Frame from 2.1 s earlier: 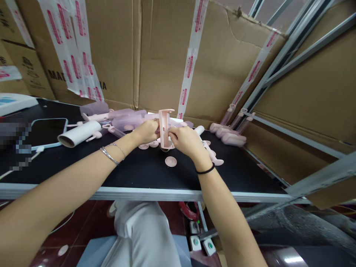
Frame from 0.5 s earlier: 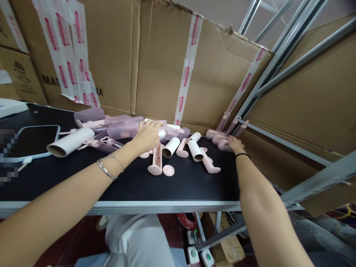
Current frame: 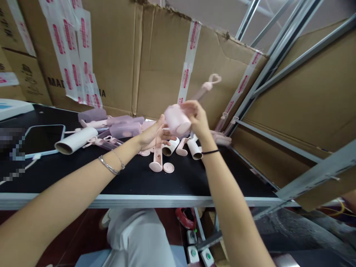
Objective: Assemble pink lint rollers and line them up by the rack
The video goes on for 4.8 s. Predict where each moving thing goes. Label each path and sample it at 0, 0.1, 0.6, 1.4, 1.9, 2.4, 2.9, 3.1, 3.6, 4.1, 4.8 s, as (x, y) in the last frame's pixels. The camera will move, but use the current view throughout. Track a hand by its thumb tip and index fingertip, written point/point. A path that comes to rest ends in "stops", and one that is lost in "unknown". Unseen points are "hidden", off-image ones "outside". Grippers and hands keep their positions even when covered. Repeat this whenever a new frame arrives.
pink lint roller frame: (181, 117) (172, 119) (189, 123) (165, 116) (163, 132) (159, 139) (156, 138) (156, 138) (140, 158) stops
translucent purple roller cover: (176, 121) (167, 122) (145, 112) hidden hidden hidden hidden hidden hidden hidden hidden
white adhesive roll: (177, 122) (168, 124) (181, 123) (171, 124) (171, 131) (166, 135) (165, 134) (165, 133) (171, 126) (165, 129) (162, 125)
left hand: (169, 118)/(176, 129) (168, 120)/(173, 127) (147, 122)/(135, 103) (167, 119)/(162, 123) (171, 122)/(169, 116) (161, 119)/(164, 122) (159, 117)/(162, 118) (160, 118)/(163, 119) (159, 121)/(161, 117) (163, 136)/(168, 119) (165, 130)/(161, 113)
right hand: (188, 108)/(182, 105) (175, 111)/(171, 108) (195, 117)/(198, 114) (173, 119)/(173, 117) (161, 135)/(167, 127) (158, 138)/(161, 131) (157, 133)/(160, 123) (157, 131)/(163, 125) (169, 122)/(173, 117) (174, 125)/(174, 131) (178, 125)/(177, 128)

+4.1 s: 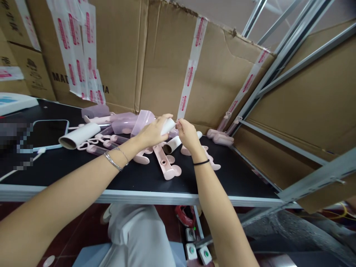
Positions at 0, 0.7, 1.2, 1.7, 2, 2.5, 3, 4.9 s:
pink lint roller frame: (142, 154) (142, 154) (142, 154) (152, 132) (157, 120) (159, 125) (160, 127) (164, 146)
white adhesive roll: (167, 127) (164, 122) (177, 131) (175, 135) stops
left hand: (165, 134)/(171, 117) (168, 128)/(163, 111) (163, 134)/(165, 130) unknown

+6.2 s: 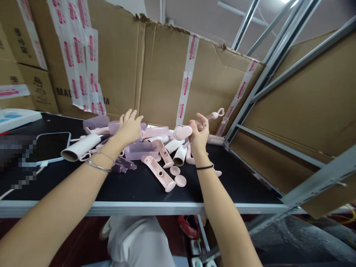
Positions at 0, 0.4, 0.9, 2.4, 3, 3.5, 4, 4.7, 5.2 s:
pink lint roller frame: (185, 132) (174, 129) (172, 126) (172, 153) stops
white adhesive roll: (179, 133) (164, 131) (165, 128) (161, 129) (154, 122) (165, 132) (175, 131) (178, 129) (183, 126)
left hand: (141, 128)/(145, 118) (171, 131)/(166, 122) (171, 134)/(170, 118) (165, 136)/(166, 119) (160, 127)/(152, 110) (165, 123)/(167, 126) (173, 149)/(177, 124) (170, 148)/(175, 121) (170, 144)/(175, 123)
right hand: (192, 122)/(196, 116) (181, 125)/(185, 116) (174, 127)/(174, 118) (172, 136)/(170, 136) (172, 135)/(171, 136) unknown

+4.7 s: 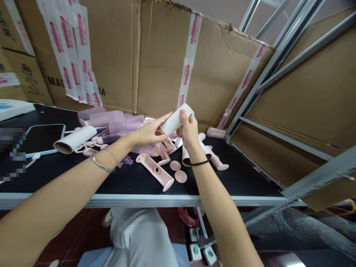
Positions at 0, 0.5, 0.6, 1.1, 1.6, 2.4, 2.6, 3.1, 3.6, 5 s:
pink lint roller frame: (170, 145) (170, 145) (170, 145) (170, 145) (170, 145) (170, 145) (170, 145) (170, 145) (170, 145) (157, 122)
white adhesive roll: (176, 120) (182, 117) (181, 118) (160, 107) (158, 108) (154, 106) (156, 106) (157, 107) (141, 114) hidden
left hand: (168, 140)/(174, 112) (168, 136)/(174, 114) (172, 138)/(175, 118) (169, 119)/(164, 119) (168, 116)/(165, 121) (164, 112)/(159, 118) (164, 112)/(161, 118) (166, 114)/(163, 119) (147, 121)/(137, 112) (158, 124)/(158, 122)
right hand: (182, 108)/(179, 113) (189, 107)/(186, 111) (184, 109)/(183, 110) (167, 127)/(164, 128) (168, 129)/(164, 129) (165, 129)/(163, 130) (166, 127)/(163, 127) (167, 127)/(164, 129) (162, 131)/(170, 138) (168, 128)/(167, 135)

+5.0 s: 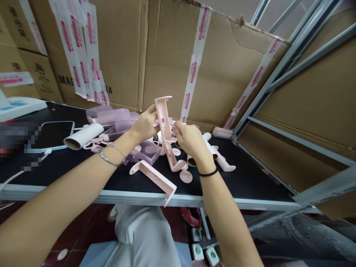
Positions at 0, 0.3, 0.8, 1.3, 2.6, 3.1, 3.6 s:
pink lint roller frame: (164, 120) (164, 123) (167, 125) (167, 127) (170, 132) (171, 152) (171, 152)
left hand: (164, 122)/(163, 120) (165, 124)/(167, 119) (165, 123)/(165, 121) (165, 124)/(164, 123) (160, 122)/(164, 111) (153, 118)/(154, 104) (159, 123)/(166, 113)
right hand: (174, 127)/(173, 133) (171, 130)/(170, 138) (172, 130)/(171, 139) (172, 131)/(172, 141) (175, 133)/(170, 138) (224, 114)/(222, 113) (224, 125)/(222, 122)

